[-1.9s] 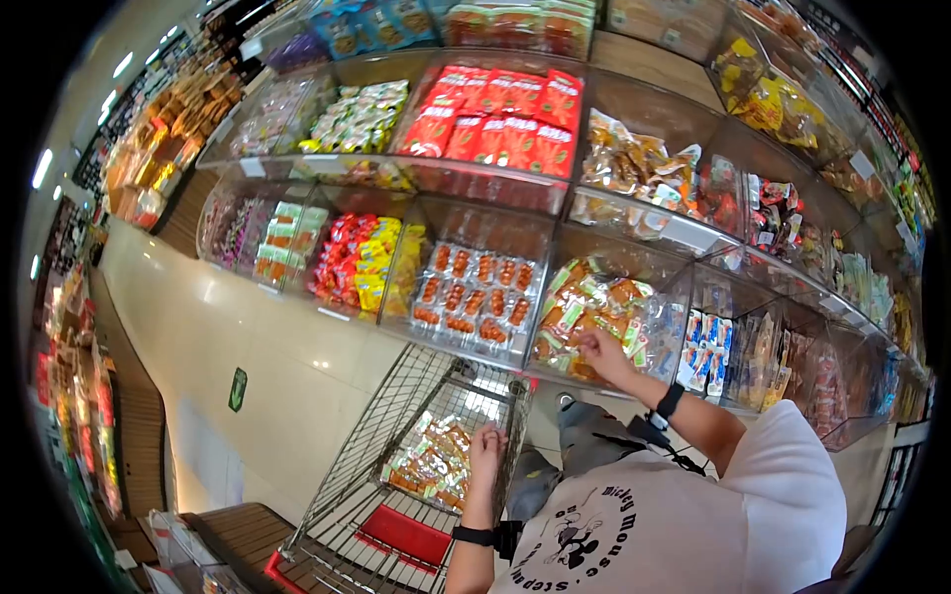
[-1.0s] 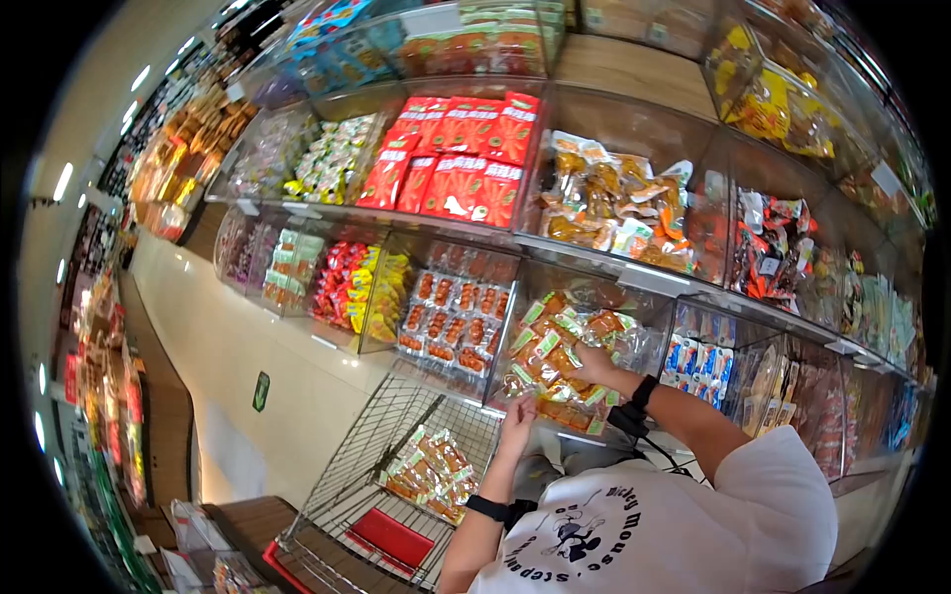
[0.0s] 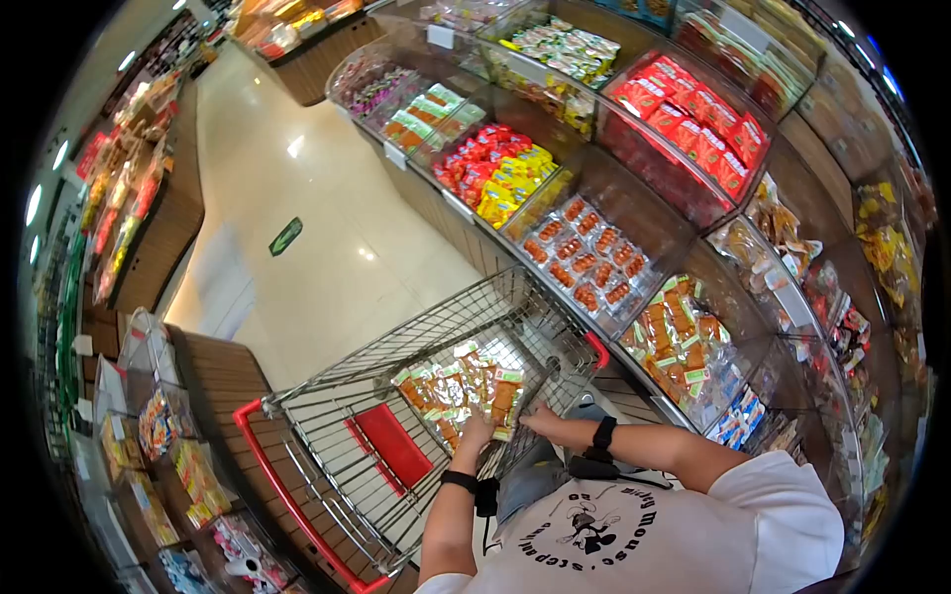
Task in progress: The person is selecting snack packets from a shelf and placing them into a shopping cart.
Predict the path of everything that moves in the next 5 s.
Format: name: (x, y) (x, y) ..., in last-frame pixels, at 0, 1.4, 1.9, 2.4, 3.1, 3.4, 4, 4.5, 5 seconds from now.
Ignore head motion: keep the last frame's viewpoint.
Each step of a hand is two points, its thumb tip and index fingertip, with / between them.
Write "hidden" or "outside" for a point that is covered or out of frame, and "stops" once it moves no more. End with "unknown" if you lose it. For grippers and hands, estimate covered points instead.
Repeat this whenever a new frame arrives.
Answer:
orange dried tofu snack packet: hidden (665, 325) (681, 356) (564, 378) hidden hidden hidden hidden hidden
orange dried tofu snack packet: hidden hidden hidden hidden (684, 295) (684, 295) (684, 301) (639, 360) (548, 373)
left hand: (495, 418)/(477, 403) (658, 369)/(657, 360) (669, 356)/(657, 345) (557, 393)/(537, 376) (598, 393)/(593, 376) (668, 377)/(666, 358) (665, 367)/(661, 357) (612, 380)/(604, 370) (530, 393)/(530, 390)
right hand: (515, 420)/(528, 408) (669, 336)/(676, 322) (690, 359)/(680, 351) (573, 385)/(576, 367) (680, 334)/(699, 309) (678, 334)/(678, 305) (667, 341)/(667, 330) (635, 384)/(636, 367) (561, 381)/(567, 370)

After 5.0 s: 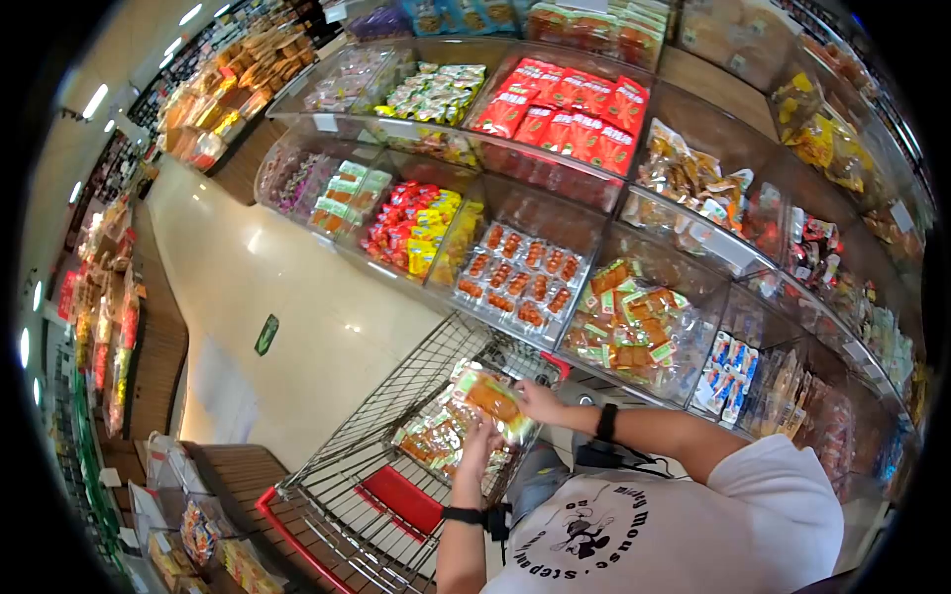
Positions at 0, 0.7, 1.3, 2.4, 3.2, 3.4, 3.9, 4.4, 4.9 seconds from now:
orange dried tofu snack packet: (493, 401) (540, 346) hidden hidden hidden hidden hidden hidden hidden
orange dried tofu snack packet: (636, 356) (654, 330) (634, 338) hidden hidden hidden hidden hidden hidden
orange dried tofu snack packet: (655, 303) (655, 303) (655, 303) (655, 303) (644, 303) (635, 324) (633, 331) (507, 400) hidden
left hand: (488, 422)/(490, 419) (616, 370)/(622, 367) (629, 356)/(632, 357) (529, 380)/(528, 372) (627, 340)/(628, 338) (629, 335)/(630, 336) (633, 338)/(631, 341) (511, 417)/(503, 425) (517, 430)/(507, 418)
right hand: (512, 404)/(517, 391) (654, 342)/(669, 325) (640, 351)/(639, 329) (597, 332)/(594, 320) (646, 309)/(651, 296) (637, 327)/(647, 312) (633, 347)/(635, 326) (519, 419)/(517, 383) (605, 274)/(600, 259)

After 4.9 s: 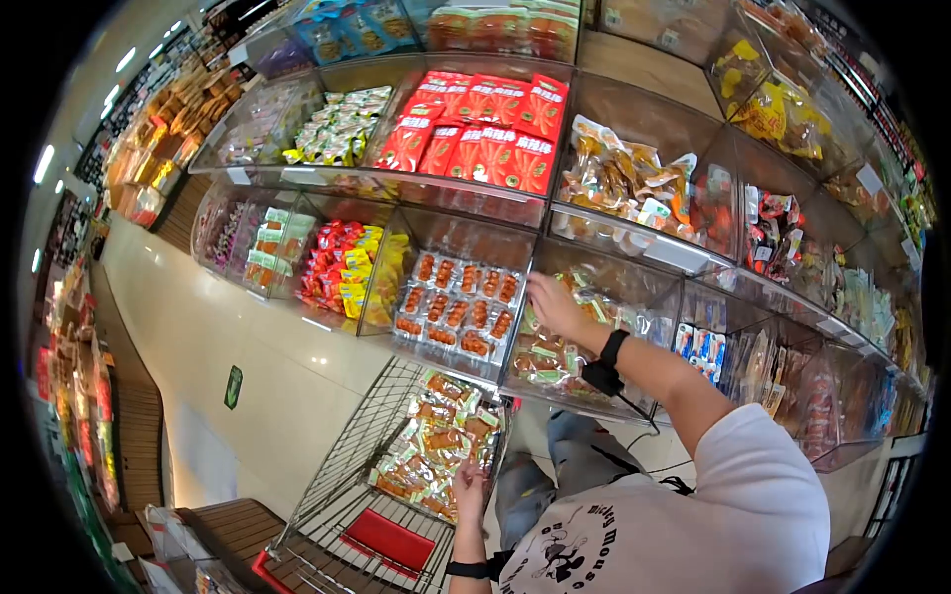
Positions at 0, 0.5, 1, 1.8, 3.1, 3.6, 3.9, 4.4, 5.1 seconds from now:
orange dried tofu snack packet: (551, 296) (551, 298) (567, 323) (506, 415) (483, 447) (386, 563) (346, 571) (303, 556) outside
left hand: (476, 470)/(464, 459) (528, 424)/(520, 408) (579, 365)/(570, 355) (510, 431)/(502, 427) (437, 499)/(435, 479) outside/(347, 589) outside outside outside
right hand: (539, 301)/(531, 286) (563, 292)/(558, 285) (586, 334)/(577, 306) (529, 424)/(522, 388) (515, 466)/(481, 449) outside/(360, 574) outside/(313, 591) outside/(286, 589) outside

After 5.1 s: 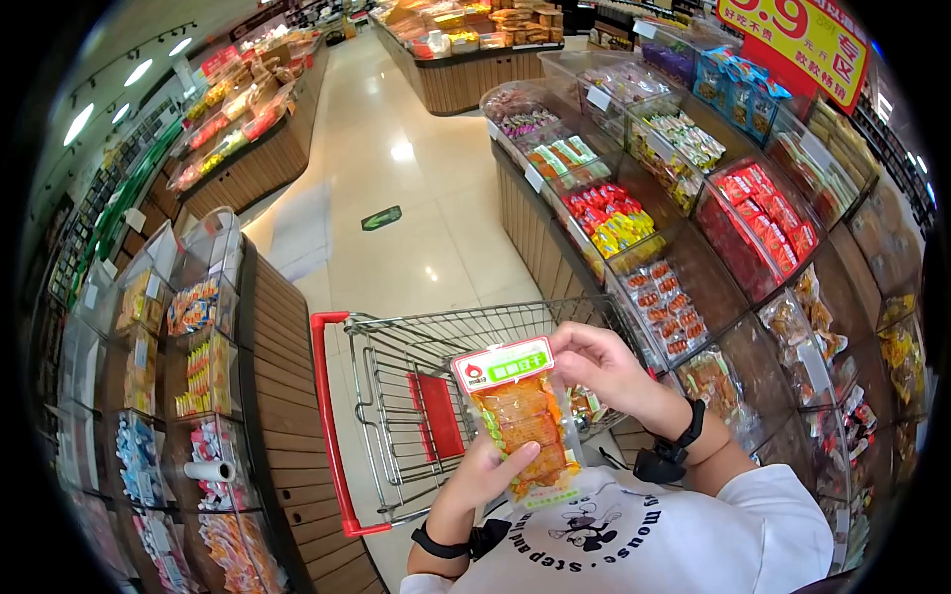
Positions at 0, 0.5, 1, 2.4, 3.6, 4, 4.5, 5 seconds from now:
orange dried tofu snack packet: (520, 423) (540, 445) (529, 459) (531, 468) (549, 369) (700, 360) (705, 364) (707, 363)
left hand: (534, 446)/(543, 424) (561, 471)/(565, 451) (554, 492)/(555, 471) (568, 512)/(567, 485) (516, 385)/(541, 380) (641, 382)/(639, 366) (636, 370)/(632, 366) (629, 377)/(628, 371)
right hand: (557, 360)/(545, 362) (583, 374)/(580, 389) (572, 391)/(573, 405) (565, 397)/(567, 410) (565, 363)/(561, 350) (701, 370)/(707, 367) (711, 368)/(715, 370) unknown

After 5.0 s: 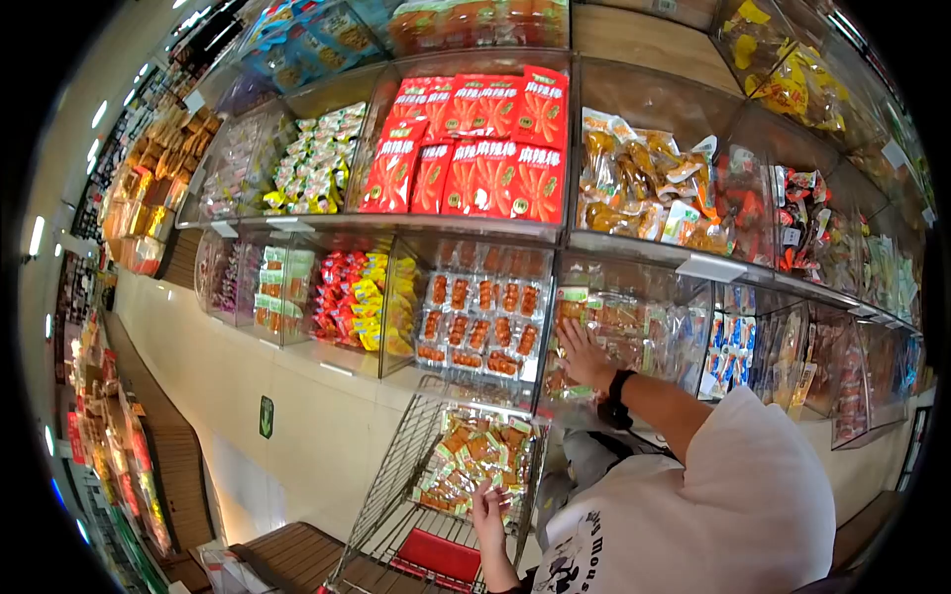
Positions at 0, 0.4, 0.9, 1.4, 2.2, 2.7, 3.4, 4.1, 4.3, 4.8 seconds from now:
orange dried tofu snack packet: hidden hidden (465, 450) (428, 547) outside outside (558, 479) (600, 323) (600, 324) (582, 333)
left hand: (491, 495)/(489, 482) (482, 552)/(478, 547) (487, 568)/(479, 565) (438, 566)/(443, 550) outside outside (538, 506)/(534, 487) (518, 442)/(514, 431) (494, 452)/(493, 441) (468, 517)/(470, 513)

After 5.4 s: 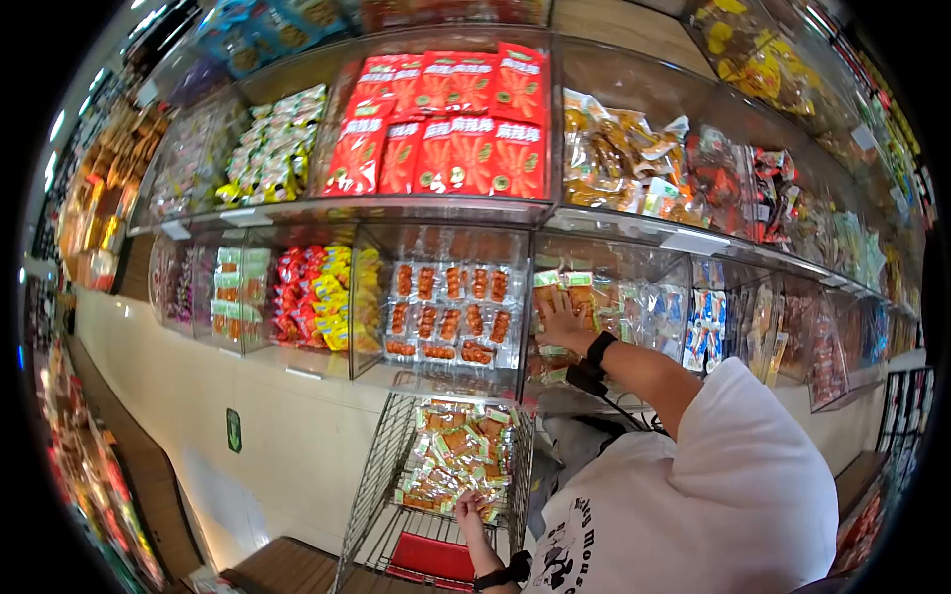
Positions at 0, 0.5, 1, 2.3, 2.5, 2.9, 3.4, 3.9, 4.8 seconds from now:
orange dried tofu snack packet: (545, 298) (548, 302) (541, 293) (557, 294) (555, 294) (553, 294) (546, 291) (568, 286) (568, 286)
orange dried tofu snack packet: (580, 298) (585, 293) (593, 289) (607, 300) (608, 296) (608, 296) (606, 297) (603, 298) (615, 293)
left hand: (470, 498)/(471, 493) (480, 475)/(481, 468) (488, 485)/(488, 477) (501, 495)/(502, 490) (504, 493)/(505, 487) (506, 499)/(507, 497) (508, 502)/(509, 499) (504, 496)/(505, 492) (501, 498)/(501, 496)
right hand: (540, 337)/(544, 301) (566, 327)/(556, 301) (572, 306)/(551, 293) (587, 327)/(585, 301) (579, 306)/(571, 290) (573, 314)/(566, 280) (564, 307)/(553, 275) (614, 308)/(600, 290) (611, 314)/(608, 285)

